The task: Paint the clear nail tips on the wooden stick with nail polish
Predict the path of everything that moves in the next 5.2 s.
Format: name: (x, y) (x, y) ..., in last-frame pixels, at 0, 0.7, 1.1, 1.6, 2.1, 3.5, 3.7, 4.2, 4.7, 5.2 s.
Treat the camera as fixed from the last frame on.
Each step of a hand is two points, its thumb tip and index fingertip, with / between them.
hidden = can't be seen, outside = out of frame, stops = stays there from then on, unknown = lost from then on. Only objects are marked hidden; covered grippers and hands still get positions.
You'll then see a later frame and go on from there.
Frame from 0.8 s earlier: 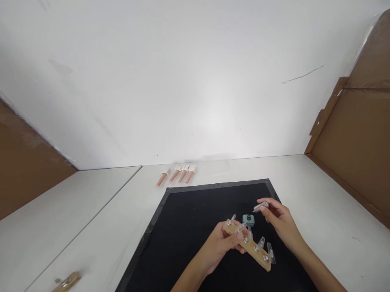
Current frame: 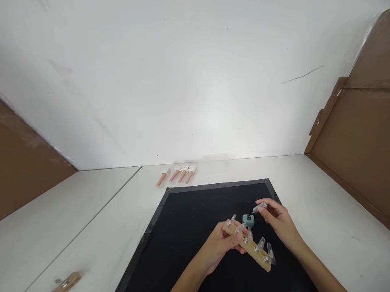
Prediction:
silver nail polish brush cap: (259, 208) (259, 209) (259, 210) (261, 209) (264, 214) (262, 208) (260, 209) (259, 209) (264, 208) (263, 222)
right hand: (257, 205)/(254, 205) (256, 208)/(253, 208) (255, 210)/(253, 210) (259, 205)/(256, 206) (267, 210)/(259, 210) (259, 206)/(258, 207) (258, 206)/(257, 208) (256, 204)/(258, 213) (265, 200)/(266, 211) (266, 214)/(258, 220)

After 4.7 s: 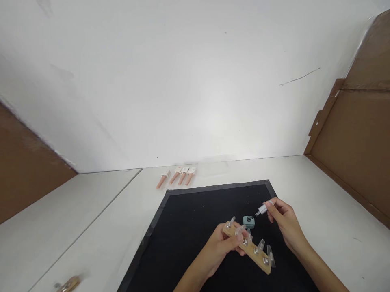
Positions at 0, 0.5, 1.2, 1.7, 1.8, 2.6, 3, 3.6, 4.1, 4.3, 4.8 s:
wooden stick with clear nail tips: (247, 247) (246, 245) (248, 248) (249, 246) (249, 245) (249, 247) (250, 249) (250, 249) (249, 251) (249, 253) (250, 255)
silver nail polish brush cap: (264, 208) (263, 222) (262, 221) (263, 219) (264, 219) (264, 226) (264, 221) (266, 218) (267, 226) (267, 229) (265, 226)
left hand: (245, 234)/(245, 236) (246, 234)/(248, 238) (247, 241)/(249, 242) (248, 245)/(251, 241) (248, 245)/(252, 240) (249, 245)/(253, 241) (250, 250)/(255, 232) (249, 250)/(254, 232) (246, 244)/(253, 234) (246, 244)/(254, 237) (248, 247)/(255, 239)
right hand: (265, 200)/(266, 212) (266, 214)/(259, 221) (261, 214)/(258, 221) (263, 212)/(259, 218) (265, 212)/(261, 218) (263, 219)/(263, 225) (262, 214)/(265, 222) (266, 210)/(265, 218) (270, 218)/(263, 226) (270, 220)/(263, 231) (267, 217)/(261, 226)

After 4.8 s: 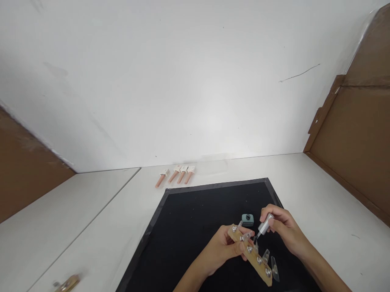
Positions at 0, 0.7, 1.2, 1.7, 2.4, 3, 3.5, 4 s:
wooden stick with clear nail tips: (250, 255) (250, 251) (250, 252) (249, 251) (249, 251) (252, 242) (250, 245) (249, 245)
silver nail polish brush cap: (265, 225) (267, 228) (264, 220) (266, 228) (267, 217) (265, 227) (279, 201) (272, 205)
left hand: (248, 246)/(255, 239) (247, 245)/(254, 234) (248, 248)/(255, 236) (247, 246)/(254, 232) (247, 247)/(253, 232) (248, 246)/(253, 230) (239, 247)/(249, 226) (239, 248)/(248, 226)
right hand: (267, 217)/(261, 225) (268, 221)/(263, 229) (264, 212)/(260, 220) (267, 221)/(261, 228) (268, 209)/(263, 217) (269, 221)/(260, 227) (286, 192)/(274, 195) (278, 203)/(268, 199)

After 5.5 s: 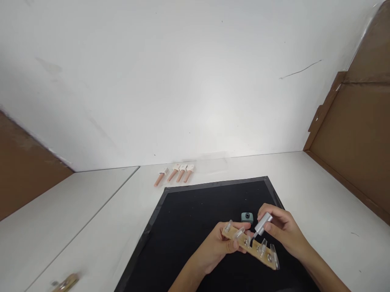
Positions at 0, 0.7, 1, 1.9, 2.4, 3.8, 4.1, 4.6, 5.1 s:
left hand: (241, 244)/(250, 227) (241, 244)/(251, 228) (241, 245)/(252, 229) (242, 246)/(250, 229) (241, 246)/(251, 229) (242, 248)/(253, 230) (243, 250)/(254, 233) (243, 249)/(254, 234) (247, 251)/(256, 236)
right hand: (263, 223)/(259, 224) (262, 224)/(253, 219) (262, 222)/(253, 218) (266, 216)/(257, 212) (262, 218)/(256, 216) (264, 218)/(260, 222) (263, 212)/(260, 217) (269, 215)/(265, 224) (261, 219)/(264, 226)

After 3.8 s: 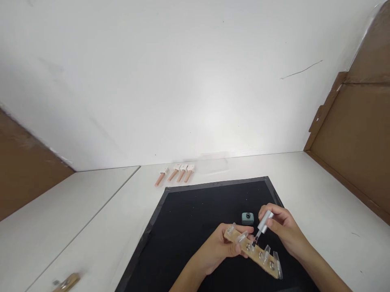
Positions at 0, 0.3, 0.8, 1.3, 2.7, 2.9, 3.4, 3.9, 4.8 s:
silver nail polish brush cap: (264, 223) (263, 218) (268, 221) (264, 225) (264, 222) (265, 219) (270, 215) (267, 228) (266, 233)
left hand: (242, 248)/(253, 230) (244, 250)/(254, 233) (244, 249)/(254, 234) (247, 251)/(256, 236) (248, 252)/(257, 235) (246, 251)/(256, 234) (243, 243)/(252, 229) stops
right hand: (264, 218)/(260, 222) (263, 212)/(260, 218) (269, 215)/(265, 224) (262, 219)/(264, 226) (261, 214)/(269, 226) (262, 210)/(270, 223) (273, 208)/(265, 214) (272, 224)/(266, 232) (269, 232)/(266, 242)

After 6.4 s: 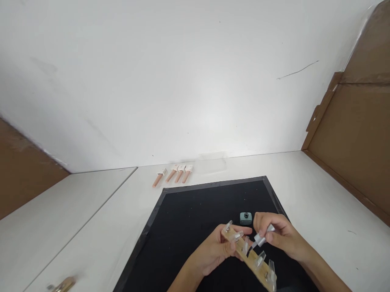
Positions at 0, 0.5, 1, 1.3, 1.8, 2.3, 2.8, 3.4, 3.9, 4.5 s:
wooden stick with clear nail tips: (247, 256) (248, 260) (249, 262) (250, 262) (249, 265) (249, 262) (248, 265) stops
silver nail polish brush cap: (263, 237) (262, 230) (266, 234) (265, 238) (265, 227) (265, 237) (264, 226) (265, 237) (267, 226) (263, 228)
left hand: (237, 246)/(249, 232) (236, 252)/(252, 236) (236, 255)/(252, 238) (238, 255)/(254, 240) (238, 259)/(252, 242) (240, 255)/(255, 240) (240, 257)/(253, 244) (243, 255)/(256, 244) (243, 258)/(255, 247) (245, 260)/(257, 247)
right hand: (266, 235)/(260, 245) (265, 226)/(260, 235) (272, 229)/(264, 240) (268, 235)/(261, 244) (267, 221)/(261, 230) (269, 234)/(262, 242) (264, 219)/(261, 228) (269, 232)/(262, 241) (267, 217)/(263, 229) (260, 220)/(260, 232)

